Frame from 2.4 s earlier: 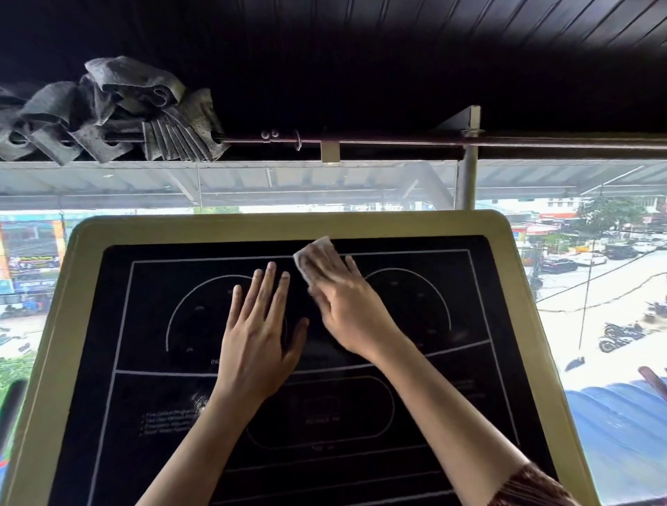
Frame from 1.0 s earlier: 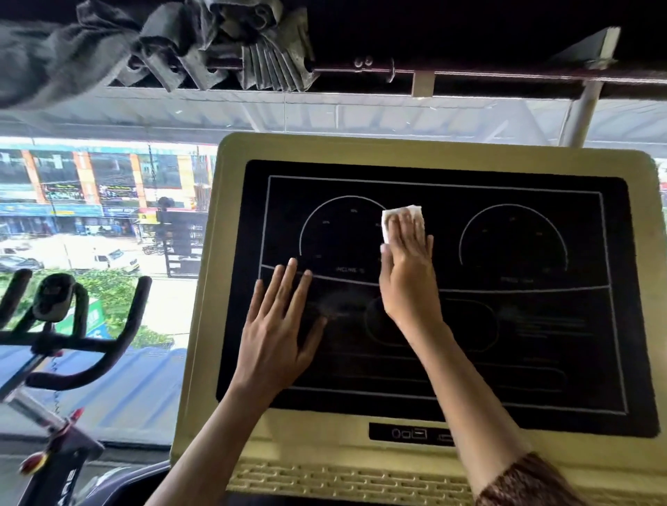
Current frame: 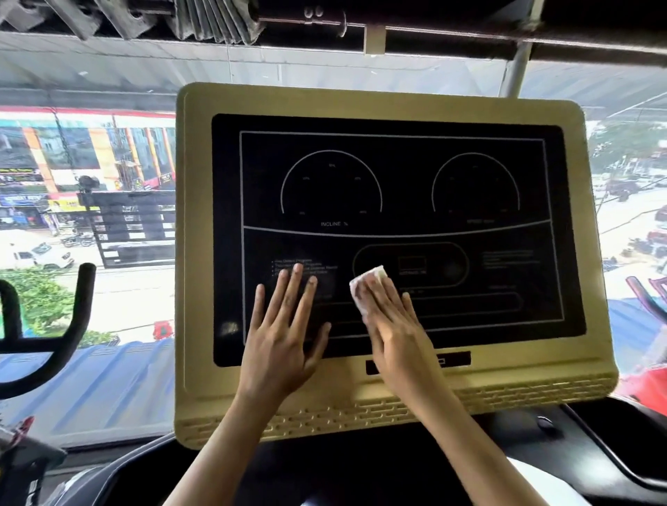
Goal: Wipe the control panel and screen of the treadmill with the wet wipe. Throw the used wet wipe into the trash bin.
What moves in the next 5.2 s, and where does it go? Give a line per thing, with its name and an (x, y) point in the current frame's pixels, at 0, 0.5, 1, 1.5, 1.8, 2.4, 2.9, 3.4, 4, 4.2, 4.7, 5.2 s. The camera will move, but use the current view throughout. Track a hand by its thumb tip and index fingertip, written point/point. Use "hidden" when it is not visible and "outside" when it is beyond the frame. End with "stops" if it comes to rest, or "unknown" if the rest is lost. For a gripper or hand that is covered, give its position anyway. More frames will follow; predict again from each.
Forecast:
white wet wipe: (367, 284) (425, 286) (453, 360) outside hidden hidden hidden hidden hidden hidden hidden hidden
left hand: (326, 320)/(308, 274) (324, 320)/(308, 277) (382, 359)/(369, 322) outside unknown
right hand: (375, 310)/(371, 274) (423, 324)/(427, 284) (481, 410)/(456, 357) outside unknown

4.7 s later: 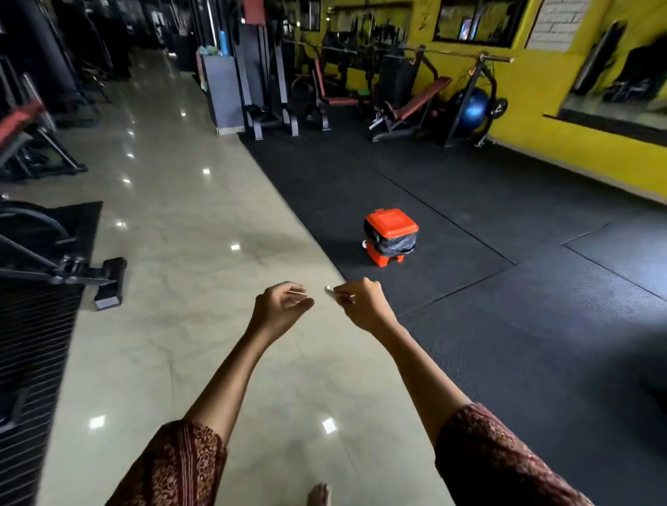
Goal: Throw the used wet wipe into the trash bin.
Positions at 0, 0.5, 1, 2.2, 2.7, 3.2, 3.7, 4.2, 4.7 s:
white wet wipe: (332, 292) (412, 217) (445, 176) (422, 141) (411, 146) (403, 160) hidden hidden hidden
left hand: (311, 303)/(307, 295) (400, 215)/(399, 210) (432, 180)/(431, 177) (413, 145)/(412, 143) (403, 148)/(400, 147) (397, 153)/(395, 153) (396, 153)/(394, 152) (400, 152)/(397, 152) (385, 144)/(381, 145)
right hand: (346, 300)/(350, 309) (412, 211)/(426, 219) (442, 173)/(452, 181) (419, 141)/(429, 139) (409, 149)/(417, 144) (405, 159)/(401, 161) (405, 161)/(402, 163) (406, 157)/(401, 157) (384, 147)/(375, 146)

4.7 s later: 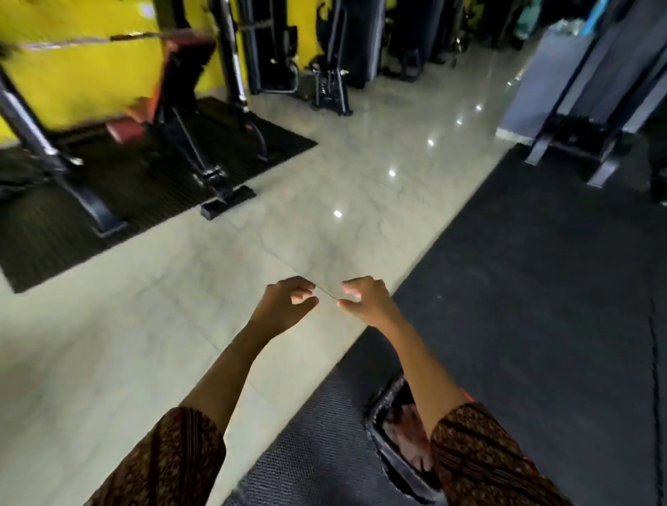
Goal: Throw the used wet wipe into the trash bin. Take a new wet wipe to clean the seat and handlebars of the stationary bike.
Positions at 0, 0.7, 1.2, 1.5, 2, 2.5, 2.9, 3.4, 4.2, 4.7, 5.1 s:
left hand: (306, 300)/(303, 291) outside unknown
right hand: (330, 302)/(335, 283) outside unknown

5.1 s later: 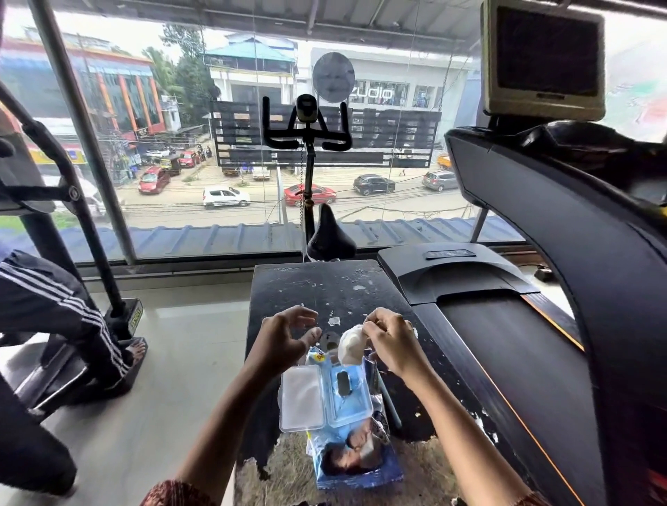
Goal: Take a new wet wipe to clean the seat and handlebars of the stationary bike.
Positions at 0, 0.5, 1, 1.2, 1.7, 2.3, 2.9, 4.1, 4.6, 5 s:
white wet wipe: (352, 344) (437, 340) outside hidden hidden hidden hidden outside outside outside
left hand: (317, 331)/(317, 318) (402, 329)/(405, 318) outside outside unknown
right hand: (366, 322)/(363, 333) (463, 333)/(459, 334) outside unknown

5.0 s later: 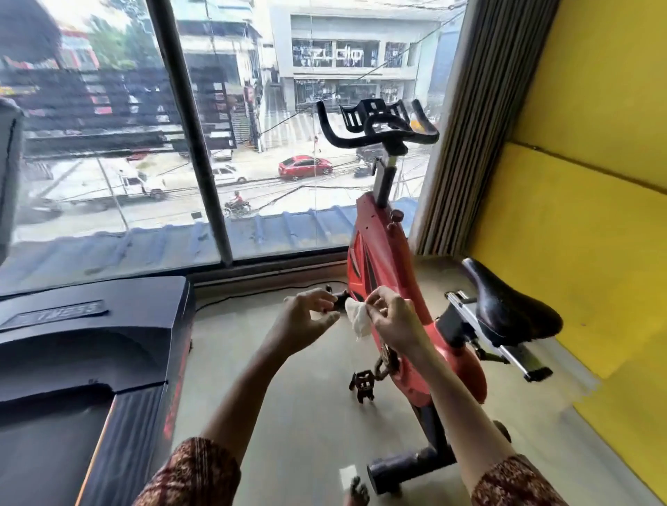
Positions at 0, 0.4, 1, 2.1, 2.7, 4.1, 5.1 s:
white wet wipe: (357, 317) (379, 229) (483, 235) (508, 251) (523, 257) (480, 258) (477, 269)
left hand: (337, 315)/(335, 302) (370, 220)/(367, 213) (475, 220)/(481, 215) (516, 242)/(513, 238) (518, 244)/(524, 242) (456, 250)/(464, 244) (461, 263)/(472, 258)
right hand: (370, 305)/(366, 305) (388, 221)/(385, 221) (497, 229)/(494, 231) (514, 249)/(520, 248) (530, 257)/(536, 256) (461, 252)/(465, 259) (471, 285)/(475, 268)

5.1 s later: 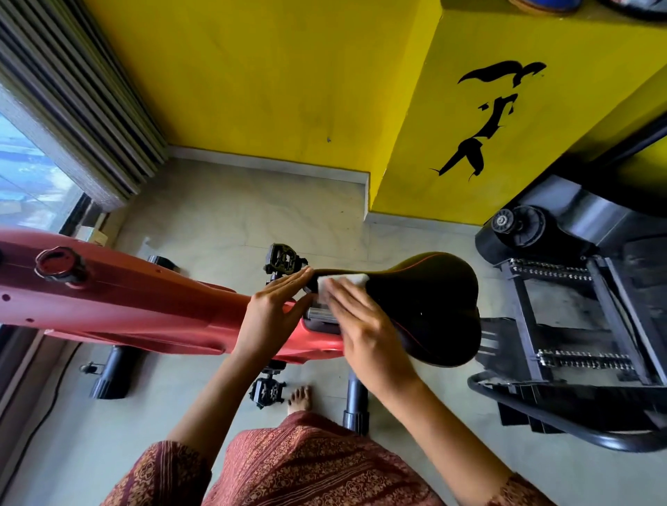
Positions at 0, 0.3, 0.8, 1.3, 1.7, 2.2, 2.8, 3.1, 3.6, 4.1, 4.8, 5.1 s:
white wet wipe: (340, 284) (351, 287) (341, 296) (336, 272) (344, 265) (415, 251) (465, 259) (481, 305) (469, 305) (461, 295) (417, 259) (430, 286)
left hand: (312, 296)/(310, 268) (314, 296)/(310, 267) (312, 294)/(311, 268) (312, 278)/(315, 270) (328, 277)/(332, 269) (409, 273)/(407, 265) (449, 278)/(441, 257) (448, 279)/(440, 258) (433, 283)/(426, 262) (409, 285)/(400, 269) (383, 290)/(377, 273) (370, 296)/(363, 278)
right hand: (360, 318)/(341, 290) (356, 306)/(342, 285) (349, 316)/(334, 297) (347, 287)/(337, 266) (351, 267)/(351, 278) (427, 249)/(413, 251) (468, 273)/(470, 252) (488, 312)/(481, 300) (472, 311)/(466, 287) (466, 308)/(460, 286) (417, 273)/(413, 259) (439, 299)/(433, 275)

